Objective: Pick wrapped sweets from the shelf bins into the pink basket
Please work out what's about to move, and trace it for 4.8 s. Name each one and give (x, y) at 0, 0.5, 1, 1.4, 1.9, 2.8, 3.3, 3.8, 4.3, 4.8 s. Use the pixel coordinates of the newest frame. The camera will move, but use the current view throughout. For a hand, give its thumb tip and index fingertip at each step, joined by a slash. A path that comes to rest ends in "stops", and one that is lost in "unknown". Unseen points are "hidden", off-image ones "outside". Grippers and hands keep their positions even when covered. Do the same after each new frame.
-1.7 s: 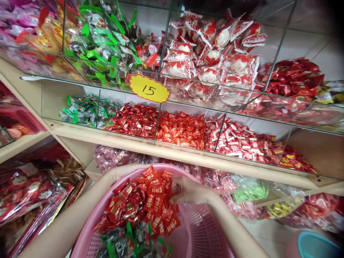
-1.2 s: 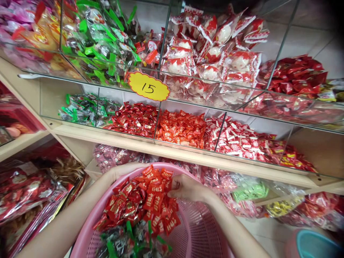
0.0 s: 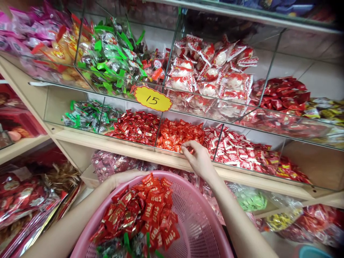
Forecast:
orange-red wrapped sweet: hidden hidden (185, 148) (174, 200) (174, 214) (177, 214) (175, 212) (173, 209) hidden hidden
right hand: (182, 147)/(181, 150) (169, 145)/(177, 157) (180, 145)/(180, 148) (176, 208)/(170, 200) (176, 222)/(174, 218) (177, 226)/(176, 222) unknown

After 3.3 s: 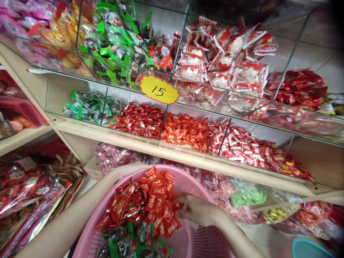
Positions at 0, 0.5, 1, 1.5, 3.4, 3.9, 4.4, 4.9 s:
orange-red wrapped sweet: hidden hidden hidden (187, 145) (179, 188) (175, 193) (173, 190) hidden

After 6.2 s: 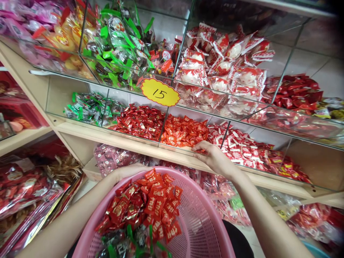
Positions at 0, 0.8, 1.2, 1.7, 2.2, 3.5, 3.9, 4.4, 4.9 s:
orange-red wrapped sweet: (198, 150) (179, 186) (173, 188) (172, 189) hidden hidden hidden hidden hidden
orange-red wrapped sweet: hidden hidden hidden hidden hidden (193, 151) (178, 174) (178, 187) (177, 187)
right hand: (193, 153)/(191, 152) (179, 190)/(171, 181) (179, 192)/(170, 188) (174, 191)/(170, 188) (193, 151)/(190, 152) (192, 152)/(191, 154) (184, 172)/(184, 174) (185, 185)/(186, 188) (185, 186)/(184, 188)

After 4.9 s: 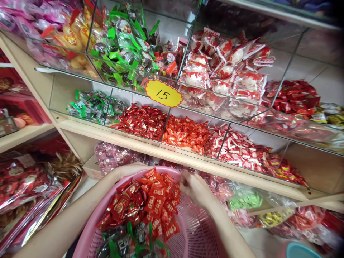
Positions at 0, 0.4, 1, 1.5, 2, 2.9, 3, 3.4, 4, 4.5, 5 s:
orange-red wrapped sweet: hidden hidden hidden hidden hidden hidden hidden (192, 146) (180, 187) (177, 187) hidden
right hand: (184, 185)/(184, 187) (184, 186)/(184, 188) (181, 187)/(181, 190) (178, 171)/(178, 178) (197, 145)/(199, 145) (188, 151)/(194, 149) (188, 151)/(194, 149) (189, 151)/(194, 153) (181, 190)/(182, 188) (178, 184)/(179, 182) (199, 143)/(203, 143)

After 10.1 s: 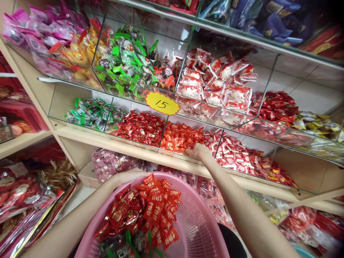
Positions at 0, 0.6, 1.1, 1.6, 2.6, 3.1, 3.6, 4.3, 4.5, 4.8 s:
pink plastic basket: (152, 228) (151, 224) (151, 223) (152, 221) (153, 217) (152, 221) (152, 224) (153, 222) stops
orange-red wrapped sweet: (190, 150) (178, 186) (169, 187) hidden hidden hidden hidden hidden hidden hidden
orange-red wrapped sweet: hidden hidden hidden hidden (177, 146) (178, 155) (173, 183) hidden hidden hidden
right hand: (187, 151)/(195, 149) (176, 189)/(180, 191) (167, 192)/(175, 198) (177, 154)/(177, 157) (179, 149)/(181, 153) (188, 157)/(188, 162) (182, 181)/(181, 184) (171, 176)/(173, 181) (178, 152)/(179, 158) (175, 147)/(182, 150)

